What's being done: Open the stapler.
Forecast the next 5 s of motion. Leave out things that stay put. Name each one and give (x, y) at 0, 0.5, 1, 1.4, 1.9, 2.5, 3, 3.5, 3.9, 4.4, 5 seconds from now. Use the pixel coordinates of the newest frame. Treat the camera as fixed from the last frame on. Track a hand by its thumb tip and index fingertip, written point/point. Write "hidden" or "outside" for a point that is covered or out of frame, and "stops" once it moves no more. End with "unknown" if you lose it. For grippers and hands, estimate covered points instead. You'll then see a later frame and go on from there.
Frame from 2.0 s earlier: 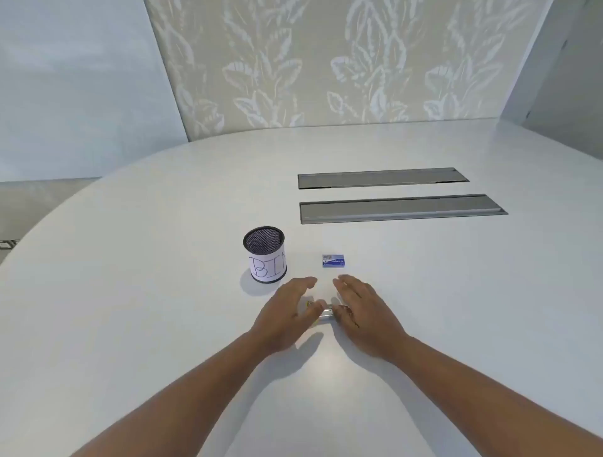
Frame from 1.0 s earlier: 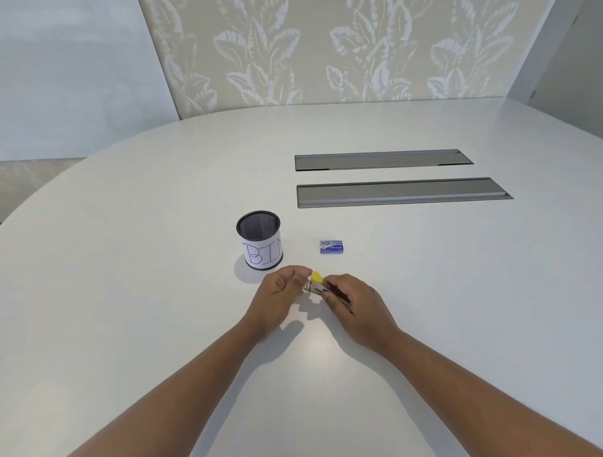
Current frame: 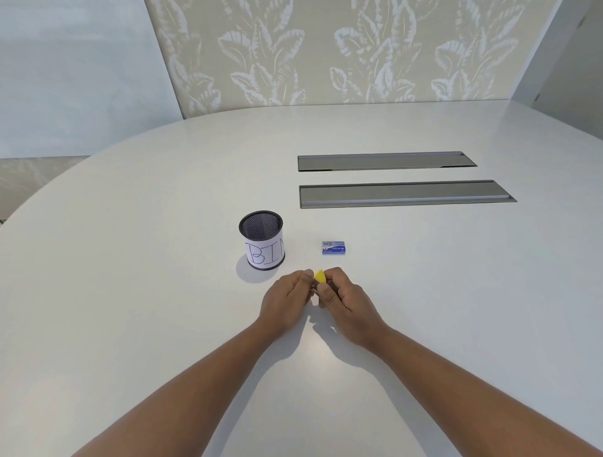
left hand: (308, 270)/(312, 297) (307, 265)/(316, 287) (315, 282)/(318, 296) (315, 283)/(315, 298) (313, 284)/(315, 298) (313, 283)/(316, 298) (312, 279)/(312, 297) (310, 279)/(315, 295) (309, 279)/(311, 269) (314, 285)/(315, 280) (315, 283)/(315, 286)
right hand: (320, 284)/(318, 285) (314, 288)/(318, 266) (310, 291)/(319, 269) (309, 290)/(317, 290) (310, 289)/(319, 288) (309, 290)/(318, 292) (309, 289)/(327, 295) (311, 291)/(322, 295) (309, 288)/(326, 284) (317, 295)/(319, 291) (316, 290)/(318, 294)

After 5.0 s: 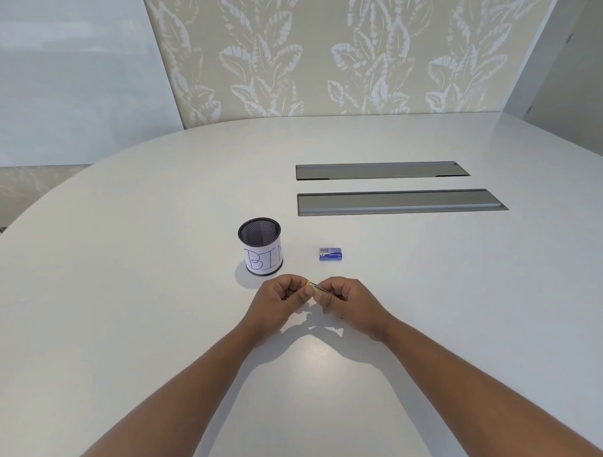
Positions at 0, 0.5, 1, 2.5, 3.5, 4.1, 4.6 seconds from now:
left hand: (312, 287)/(312, 290) (325, 297)/(301, 299) (320, 302)/(307, 309) (321, 306)/(308, 311) stops
right hand: (313, 293)/(314, 298) (317, 266)/(316, 277) (316, 273)/(306, 274) (328, 276)/(315, 274) (324, 281)/(312, 276) stops

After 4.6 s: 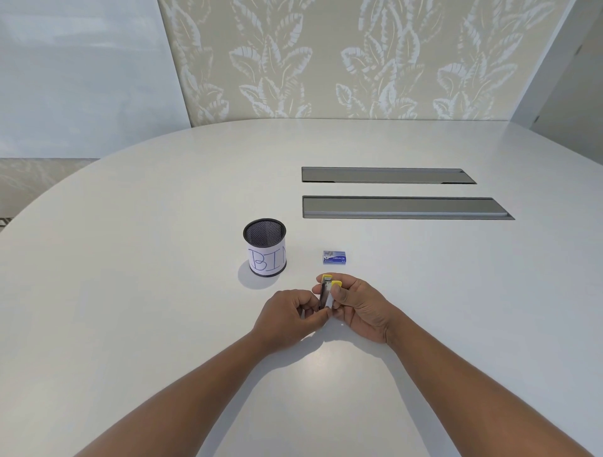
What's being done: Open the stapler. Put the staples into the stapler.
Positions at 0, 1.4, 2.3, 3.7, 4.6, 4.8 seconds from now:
left hand: (326, 311)/(313, 317) (332, 309)/(315, 316) (310, 292)/(316, 291) (310, 316)/(311, 292) (311, 284)/(316, 303) (314, 280)/(315, 307)
right hand: (326, 287)/(315, 281) (327, 287)/(316, 284) (329, 280)/(320, 292) (329, 318)/(329, 301) (316, 296)/(327, 301) (317, 290)/(320, 293)

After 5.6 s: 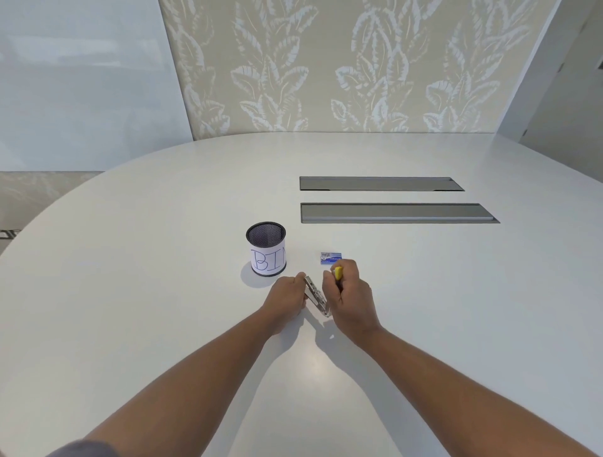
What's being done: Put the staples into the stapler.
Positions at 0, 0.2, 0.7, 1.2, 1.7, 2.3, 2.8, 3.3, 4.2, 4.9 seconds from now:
small metal stapler with yellow tips: (320, 296) (320, 297) (321, 300) (322, 305) (322, 313) (323, 314) (322, 315) stops
left hand: (300, 272)/(305, 295) (297, 266)/(305, 293) (287, 280)/(298, 282) (291, 278)/(300, 277) (304, 280)/(311, 274) (319, 275)/(321, 278) (319, 279)/(320, 279) (309, 281)/(316, 278) stops
right hand: (328, 274)/(335, 278) (330, 279)/(338, 283) (331, 303)/(337, 301) (332, 317)/(329, 294) (322, 319)/(319, 295) (322, 312)/(322, 280) (322, 312)/(321, 283) (319, 314)/(318, 277) (317, 311)/(318, 290) (319, 308)/(322, 293)

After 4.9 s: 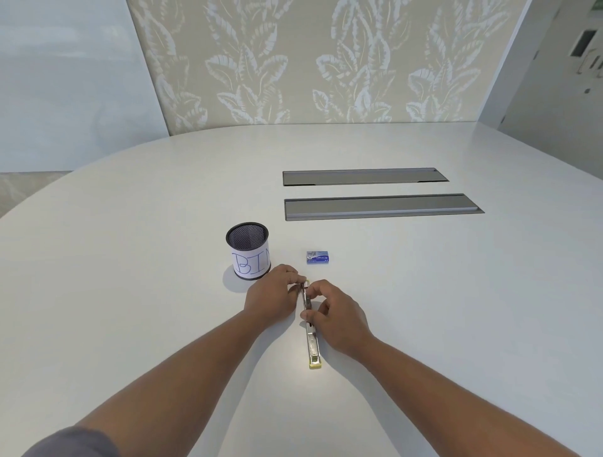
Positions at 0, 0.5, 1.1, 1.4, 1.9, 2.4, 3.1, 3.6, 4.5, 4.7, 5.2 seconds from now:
left hand: (298, 284)/(306, 279) (297, 286)/(306, 282) (299, 284)/(306, 279) (298, 284)/(305, 279) (299, 284)/(305, 279) (298, 285)/(306, 281) (304, 281)/(307, 281) (306, 289)/(307, 281) (306, 302)/(302, 298) (302, 302)/(299, 297) (305, 301)/(305, 297)
right hand: (306, 314)/(309, 298) (302, 316)/(306, 306) (322, 294)/(305, 285) (321, 294)/(299, 279) (319, 297)/(309, 290) (322, 309)/(306, 292) (310, 310)/(314, 309) stops

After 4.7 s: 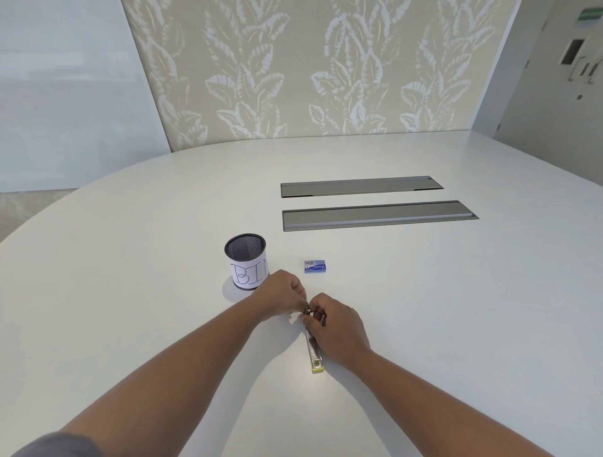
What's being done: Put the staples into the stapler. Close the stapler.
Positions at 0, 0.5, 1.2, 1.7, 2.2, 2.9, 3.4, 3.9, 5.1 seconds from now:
left hand: (300, 311)/(297, 306) (302, 310)/(303, 306) (284, 289)/(294, 292) (309, 294)/(310, 289) (300, 288)/(307, 287) (308, 296)/(308, 286) (279, 274)/(295, 270) (252, 239)/(254, 242) (313, 295)/(305, 285)
right hand: (306, 317)/(313, 313) (306, 318)/(312, 313) (306, 315)/(307, 304) (314, 316)/(308, 308) (313, 310)/(304, 297) (313, 306)/(309, 292) (310, 308)/(309, 302) (309, 307)/(308, 300) (300, 324)/(312, 289)

